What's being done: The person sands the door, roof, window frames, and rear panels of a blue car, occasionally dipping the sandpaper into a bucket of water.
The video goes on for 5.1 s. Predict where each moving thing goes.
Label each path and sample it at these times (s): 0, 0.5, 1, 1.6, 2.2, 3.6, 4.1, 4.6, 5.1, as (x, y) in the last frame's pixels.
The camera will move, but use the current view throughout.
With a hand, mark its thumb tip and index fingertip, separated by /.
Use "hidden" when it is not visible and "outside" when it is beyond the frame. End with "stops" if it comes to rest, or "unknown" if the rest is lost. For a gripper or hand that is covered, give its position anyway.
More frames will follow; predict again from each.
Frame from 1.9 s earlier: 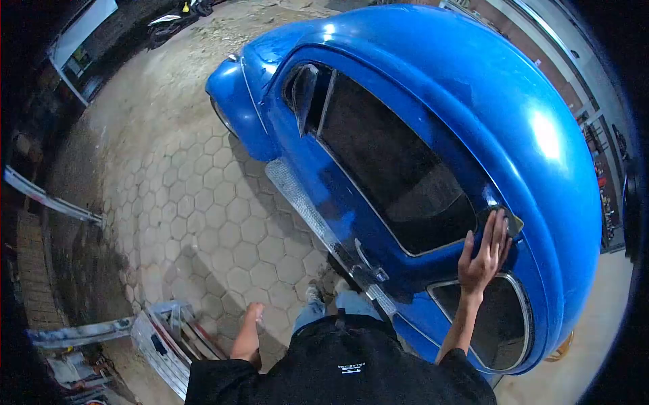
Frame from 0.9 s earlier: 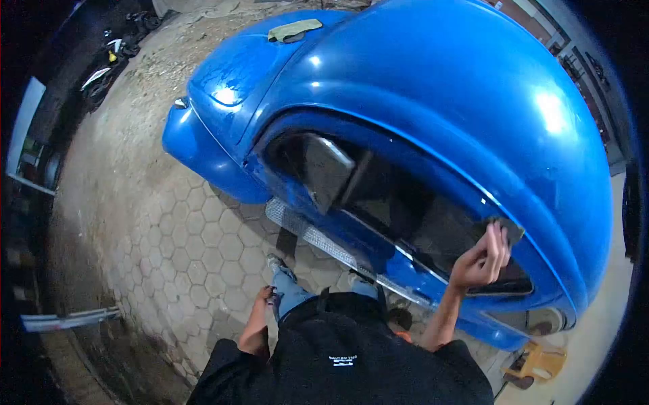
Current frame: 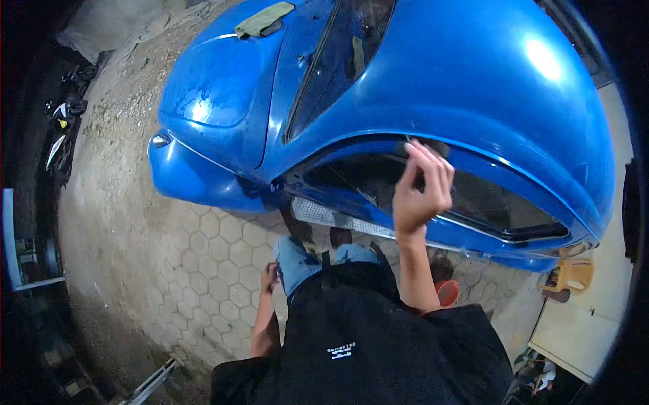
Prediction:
small gray sandpaper piece: (424, 149) (340, 155) (312, 181) (325, 192) (355, 199) (468, 236) (482, 242) (503, 257) (497, 258)
left hand: (274, 265)/(277, 264) (241, 249)/(244, 248) (218, 223)/(222, 224) (217, 210)/(221, 214) (239, 213)/(241, 217) (303, 254)/(305, 256) (332, 258)/(331, 258) (353, 279)/(350, 279) (391, 278)/(390, 279)
right hand: (418, 151)/(412, 145) (334, 151)/(329, 149) (305, 177)/(316, 179) (320, 195)/(327, 189) (351, 198)/(363, 206) (461, 232)/(468, 241) (478, 234)/(483, 244) (503, 255)/(510, 255) (505, 252)/(500, 248)

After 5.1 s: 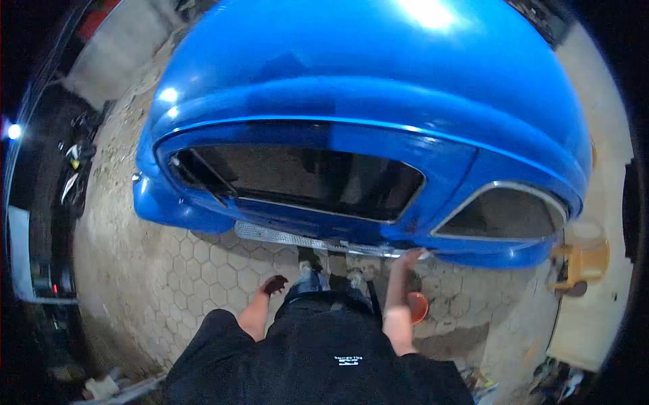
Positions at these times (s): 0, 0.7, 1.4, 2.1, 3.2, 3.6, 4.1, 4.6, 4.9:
small gray sandpaper piece: (421, 253) (414, 244) (414, 301) (410, 309) (513, 248) (507, 249) (481, 247) (447, 243) (457, 241)
left hand: (284, 278)/(288, 280) (297, 252)/(299, 256) (303, 279)/(303, 281) (378, 332)/(384, 318) (509, 245)/(520, 241) (509, 244)/(523, 241) (506, 265)/(514, 261) (380, 205)/(385, 203) (433, 205)/(440, 189)
right hand: (427, 244)/(426, 241) (414, 241)/(422, 241) (412, 305)/(415, 302) (407, 309)/(408, 307) (508, 250)/(512, 246) (502, 250)/(506, 246) (480, 249)/(487, 244) (439, 238)/(448, 240) (455, 233)/(461, 235)

